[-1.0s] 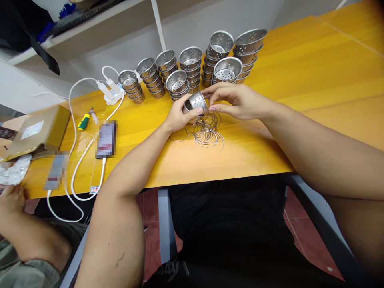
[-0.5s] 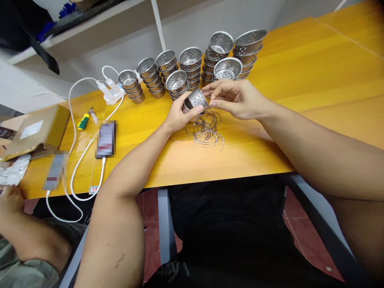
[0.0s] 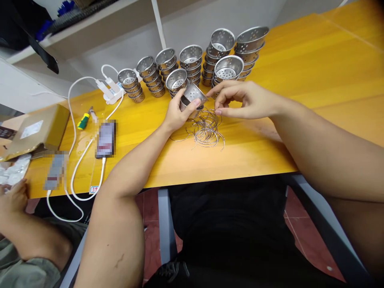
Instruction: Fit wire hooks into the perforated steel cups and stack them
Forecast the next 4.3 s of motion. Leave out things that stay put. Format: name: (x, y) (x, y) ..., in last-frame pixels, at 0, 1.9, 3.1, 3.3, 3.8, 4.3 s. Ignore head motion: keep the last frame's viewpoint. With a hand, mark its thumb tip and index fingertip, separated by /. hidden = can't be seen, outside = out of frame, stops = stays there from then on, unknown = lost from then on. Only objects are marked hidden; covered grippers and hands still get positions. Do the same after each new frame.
perforated steel cup: (194, 97) (195, 101) (198, 105) (198, 105) (195, 104) (198, 98)
left hand: (195, 103)/(195, 95) (201, 118)/(193, 87) (195, 100)/(201, 102) (197, 100)/(201, 102) (193, 96)/(197, 101) (204, 109)/(195, 89)
right hand: (213, 121)/(216, 114) (247, 95)/(252, 94) (204, 118)/(207, 113) (202, 118)/(207, 113) (215, 111)/(216, 106) (208, 127)/(207, 117)

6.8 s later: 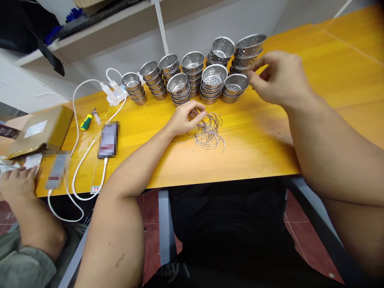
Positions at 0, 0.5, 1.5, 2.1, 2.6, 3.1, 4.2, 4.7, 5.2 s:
perforated steel cup: (214, 78) (214, 78) (214, 77) (224, 61) (195, 99) (194, 97) (189, 95) (190, 99) (197, 103)
curved wire hook: hidden hidden hidden hidden hidden hidden (201, 121) (207, 100) (208, 94)
left hand: (206, 114)/(204, 112) (206, 114)/(204, 112) (206, 115)/(204, 113) (204, 114)/(204, 98) (203, 110)/(193, 86) (202, 108)/(188, 83) (193, 110)/(181, 81) (199, 111)/(186, 87) (204, 119)/(195, 88)
right hand: (246, 77)/(245, 75) (236, 90)/(236, 81) (215, 93)/(211, 84) (219, 80)/(215, 72) (212, 105)/(211, 89) (203, 123)/(202, 125) (200, 120)/(199, 120) (206, 106)/(207, 105) (204, 99)/(206, 96)

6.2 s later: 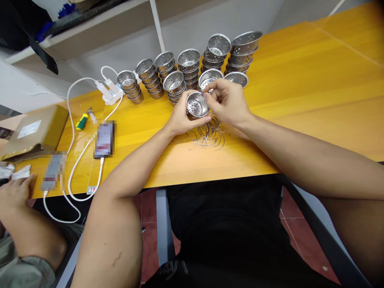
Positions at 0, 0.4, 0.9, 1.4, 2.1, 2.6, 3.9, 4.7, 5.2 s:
perforated steel cup: (197, 106) (193, 106) (196, 106) (195, 106) (192, 103) (196, 104) (299, 61) (261, 82) (261, 82)
curved wire hook: (202, 98) (199, 105) (199, 106) (198, 107) hidden hidden hidden hidden hidden
left hand: (205, 123)/(198, 92) (199, 116)/(198, 98) (202, 120)/(200, 97) (204, 122)/(200, 98) (200, 114)/(193, 87) (199, 119)/(195, 87) stops
right hand: (195, 95)/(200, 97) (202, 110)/(203, 105) (197, 110)/(205, 105) (193, 114)/(203, 108) (198, 113)/(195, 107) (197, 120)/(191, 98) (275, 65)/(301, 32) (268, 69)/(252, 61) (230, 98)/(241, 92)

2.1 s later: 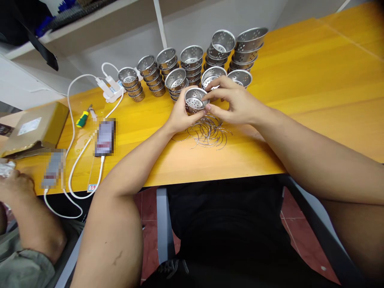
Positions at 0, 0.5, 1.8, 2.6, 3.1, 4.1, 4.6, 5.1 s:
perforated steel cup: (241, 79) (241, 79) (241, 79) (241, 79) (243, 83) (209, 101) (195, 96) (195, 96)
perforated steel cup: (196, 101) (200, 102) (306, 58) (267, 79) stops
left hand: (202, 113)/(195, 85) (201, 118)/(197, 85) (205, 118)/(204, 91) (205, 119)/(205, 93) (204, 119)/(205, 92) (205, 123)/(201, 85) (195, 112)/(187, 83) (196, 110)/(189, 83)
right hand: (200, 112)/(197, 105) (199, 118)/(193, 96) (280, 63)/(308, 28) (273, 66)/(257, 58) (233, 96)/(245, 90) (199, 121)/(199, 97) (203, 124)/(205, 116) (207, 119)/(207, 118)

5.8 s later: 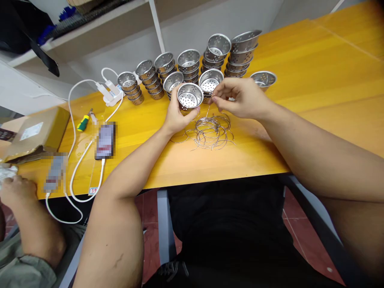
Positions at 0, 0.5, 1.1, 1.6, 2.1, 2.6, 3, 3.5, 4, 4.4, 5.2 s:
perforated steel cup: (190, 98) (191, 99) (191, 101) (193, 102) (196, 102) (198, 105) (199, 106) (198, 106) (198, 105) stops
curved wire hook: (209, 105) (211, 102) (212, 94) (209, 94) (209, 96) (204, 98) (205, 99) (202, 106) (199, 106) (198, 107) hidden
left hand: (194, 110)/(182, 81) (197, 112)/(187, 85) (198, 115)/(189, 83) (201, 117)/(192, 89) (201, 120)/(193, 87) (205, 125)/(198, 88) (205, 124)/(200, 91) (203, 120)/(200, 93) (205, 119)/(200, 95) (203, 119)/(199, 92) (199, 116)/(191, 85)
right hand: (203, 105)/(212, 101) (203, 101)/(216, 94) (204, 95)/(215, 91) (205, 103)/(209, 94) (206, 98)/(210, 97) (197, 100)/(205, 100) (195, 100)/(206, 100) (203, 113)/(208, 106) (195, 112)/(207, 105) (196, 114)/(204, 106) (197, 121)/(199, 112)

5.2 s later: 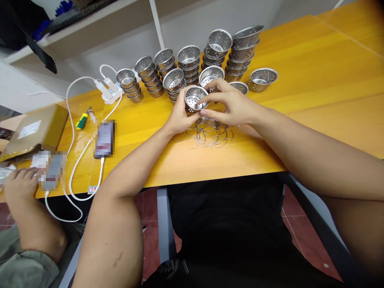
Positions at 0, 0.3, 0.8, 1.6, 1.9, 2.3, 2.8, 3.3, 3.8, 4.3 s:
perforated steel cup: (196, 100) (202, 103) (292, 47) (272, 66) stops
perforated steel cup: (238, 89) (238, 89) (238, 89) (238, 89) (238, 89) (238, 89) (235, 92) (228, 93) (202, 105) (199, 101)
left hand: (199, 114)/(190, 82) (204, 120)/(197, 85) (203, 120)/(203, 96) (205, 120)/(206, 100) (206, 121)/(206, 101) (207, 122)/(206, 105) (207, 121)/(206, 106) (204, 120)/(203, 98) (206, 122)/(200, 88) (202, 116)/(197, 86)
right hand: (197, 119)/(199, 110) (198, 121)/(193, 96) (271, 68)/(276, 43) (253, 79)/(262, 69) (255, 80)/(262, 63) (262, 59)/(259, 53) (235, 104)/(234, 104) (225, 100)/(234, 97) (207, 124)/(206, 123) (215, 123)/(217, 110)

